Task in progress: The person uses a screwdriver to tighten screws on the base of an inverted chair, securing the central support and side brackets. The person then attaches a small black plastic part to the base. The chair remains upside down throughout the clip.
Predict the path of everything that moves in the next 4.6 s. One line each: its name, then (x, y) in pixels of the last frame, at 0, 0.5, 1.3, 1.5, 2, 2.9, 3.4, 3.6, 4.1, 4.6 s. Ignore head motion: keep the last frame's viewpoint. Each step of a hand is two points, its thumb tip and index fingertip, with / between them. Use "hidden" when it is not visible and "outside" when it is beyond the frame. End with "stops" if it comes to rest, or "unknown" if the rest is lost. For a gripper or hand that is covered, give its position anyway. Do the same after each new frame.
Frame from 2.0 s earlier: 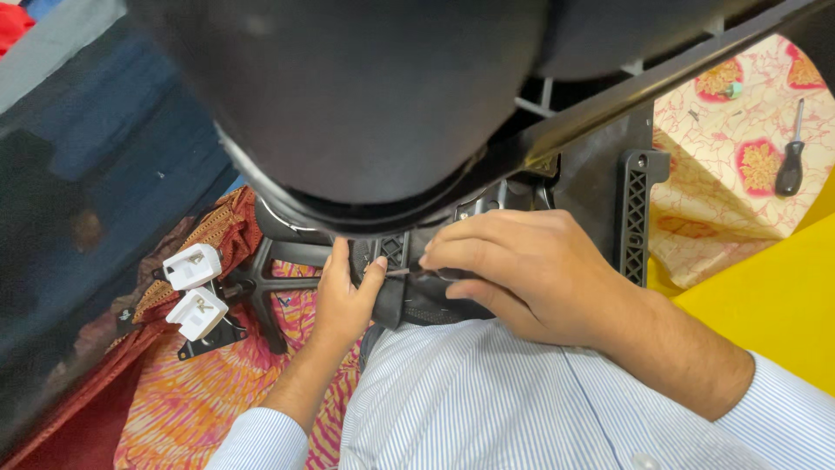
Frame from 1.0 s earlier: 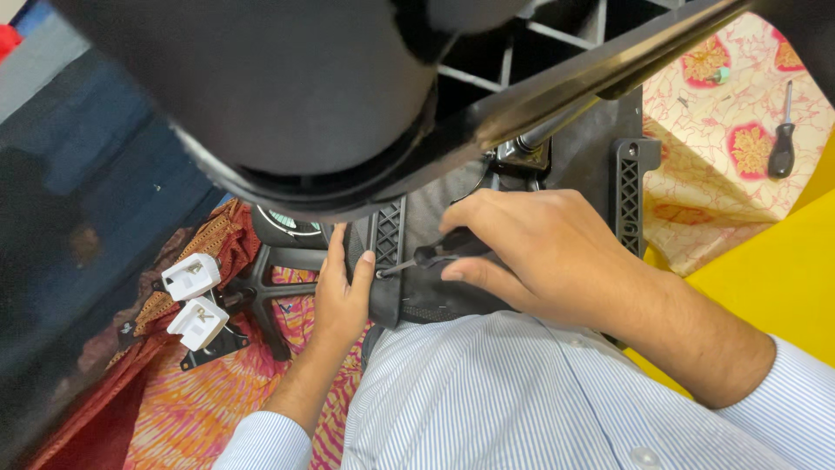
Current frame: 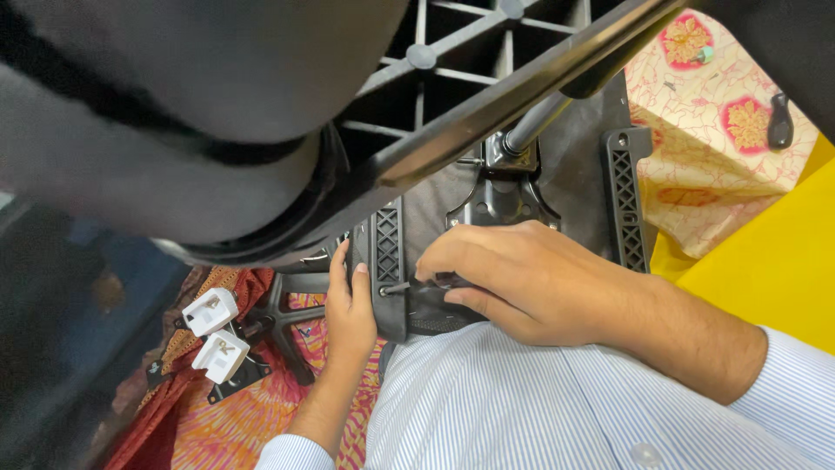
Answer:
black-handled screwdriver: (441, 281) (442, 276) (516, 227) (577, 215) (579, 235) (621, 221) (581, 229) (558, 224) (544, 222) (544, 210)
left hand: (359, 267)/(352, 239) (362, 251)/(352, 244) (374, 205)/(346, 203) (392, 201)/(363, 202) (394, 199)/(373, 204) (385, 196)/(357, 191) (466, 245)/(462, 217) stops
right hand: (447, 305)/(428, 271) (444, 295)/(438, 260) (540, 229)/(527, 202) (584, 234)/(595, 201) (580, 263)/(599, 235) (658, 217)/(669, 200) (593, 242)/(614, 214) (565, 235)/(587, 202) (546, 234)/(556, 195) (560, 211)/(541, 181)

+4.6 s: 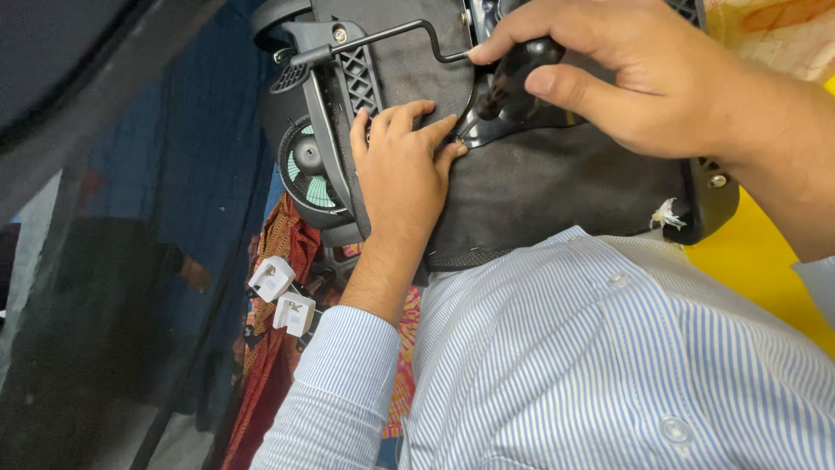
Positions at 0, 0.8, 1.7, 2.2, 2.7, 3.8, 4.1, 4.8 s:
black-handled screwdriver: (505, 86) (477, 123) (491, 89) (488, 71) (507, 77) (706, 61) (705, 59) (681, 40)
left hand: (461, 148)/(450, 118) (457, 141)/(448, 108) (456, 138)/(446, 106) (454, 136)/(445, 106) (453, 131)/(447, 126) (573, 136)/(583, 88) (575, 129)/(583, 101) (571, 120)/(579, 93)
right hand: (527, 79)/(488, 47) (481, 147)/(466, 100) (502, 81)/(498, 35) (497, 73)/(478, 26) (515, 90)/(504, 43) (747, 51)/(764, 26) (743, 60)/(763, 23) outside

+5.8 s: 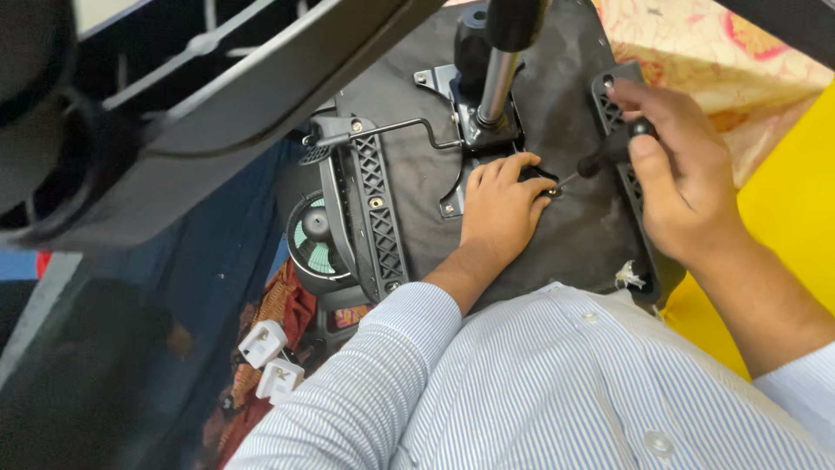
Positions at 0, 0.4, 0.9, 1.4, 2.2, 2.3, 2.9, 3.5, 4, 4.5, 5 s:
black-handled screwdriver: (604, 155) (605, 153) (605, 148) (606, 144) (602, 137) (603, 136) (603, 145) (602, 140) (608, 129) (599, 139) (603, 135)
left hand: (547, 202)/(551, 185) (544, 199)/(549, 182) (624, 176)/(607, 109) (628, 164)/(617, 110) (628, 154)/(615, 104) (628, 153)/(615, 103) (628, 161)/(626, 107) (624, 160)/(617, 110) (615, 160)/(618, 80) (626, 156)/(611, 68) (620, 157)/(612, 68)
right hand: (626, 141)/(626, 97) (622, 134)/(625, 101) (622, 138)/(631, 106) (634, 125)/(635, 90) (635, 121)/(632, 86) (631, 123)/(632, 88) (644, 120)/(648, 81) (615, 119)/(633, 90) (621, 122)/(634, 92) (626, 119)/(643, 91) (605, 127)/(633, 98)

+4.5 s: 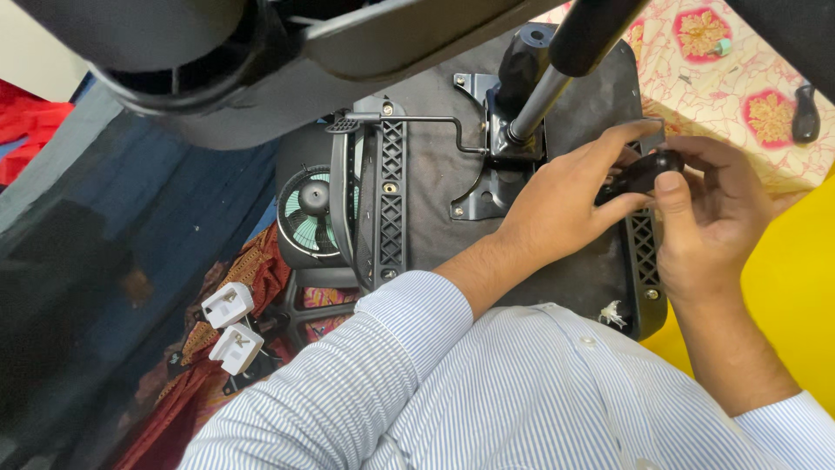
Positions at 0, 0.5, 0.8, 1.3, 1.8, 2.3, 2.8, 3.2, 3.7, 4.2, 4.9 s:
left hand: (646, 203)/(653, 118) (641, 202)/(654, 119) (647, 195)/(644, 103) (642, 193)/(646, 110) (640, 189)/(639, 111) (644, 196)/(647, 132) (639, 200)/(646, 122) (641, 195)/(638, 116) (634, 202)/(642, 112) (643, 205)/(646, 106) (638, 203)/(640, 119)
right hand: (656, 168)/(677, 146) (632, 172)/(664, 151) (665, 171)/(680, 132) (627, 168)/(663, 150) (644, 169)/(658, 131) (638, 171)/(666, 144) (633, 172)/(670, 150) (648, 180)/(664, 142) (623, 178)/(667, 154) (647, 167)/(660, 141) (652, 177)/(670, 144)

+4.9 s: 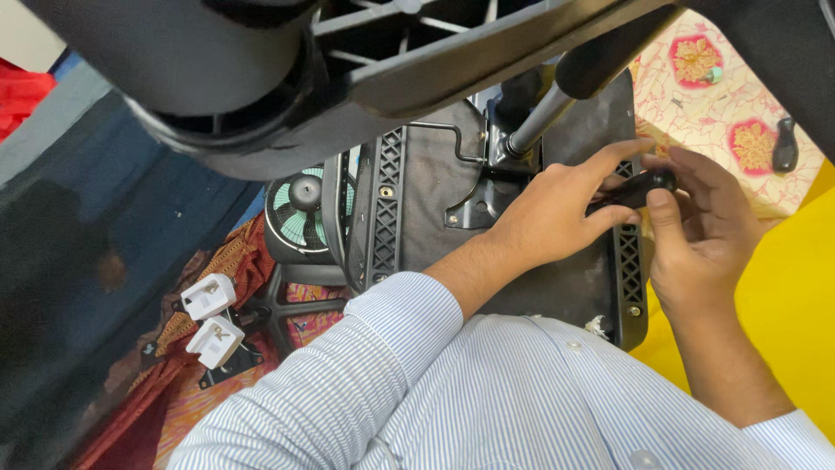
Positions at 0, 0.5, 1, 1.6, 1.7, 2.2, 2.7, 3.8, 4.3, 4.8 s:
black-handled screwdriver: (624, 193) (623, 205) (624, 212) (619, 213) (619, 213) (616, 205) (620, 204) (631, 195) (633, 196) (623, 201)
left hand: (635, 218)/(643, 137) (639, 222)/(654, 157) (642, 233)/(645, 151) (623, 231)/(623, 190) (626, 229)/(623, 192) (626, 228)/(629, 182) (625, 226)/(628, 187) stops
right hand: (651, 193)/(671, 163) (633, 204)/(667, 189) (642, 211)/(669, 172) (608, 214)/(655, 190) (616, 214)/(656, 182) (621, 210)/(651, 182) (633, 216)/(656, 173) (641, 207)/(656, 171) (642, 212)/(664, 169) (625, 214)/(656, 187)

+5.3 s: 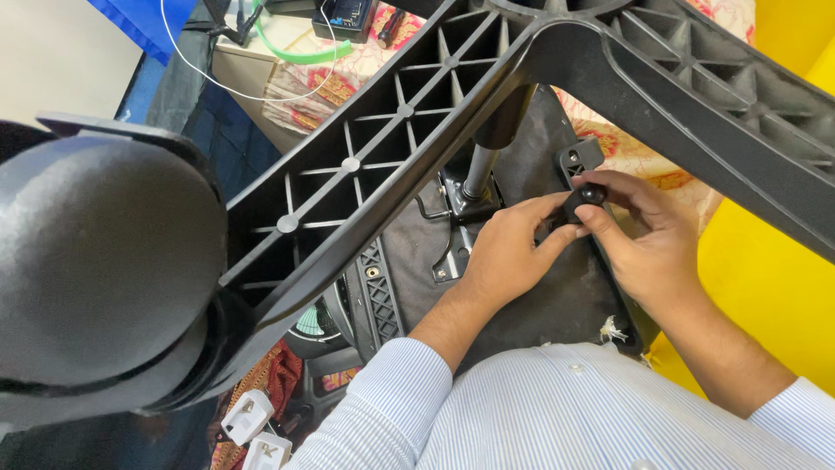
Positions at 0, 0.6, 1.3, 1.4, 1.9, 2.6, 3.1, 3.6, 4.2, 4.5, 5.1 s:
right hand: (581, 213)/(589, 179) (589, 210)/(588, 171) (581, 214)/(583, 168) (580, 211)/(586, 171) (586, 216)/(593, 175) (580, 213)/(592, 175) (589, 212)/(599, 169) (579, 216)/(605, 183) (574, 215)/(602, 175) (581, 213)/(592, 178) (581, 213)/(596, 180)

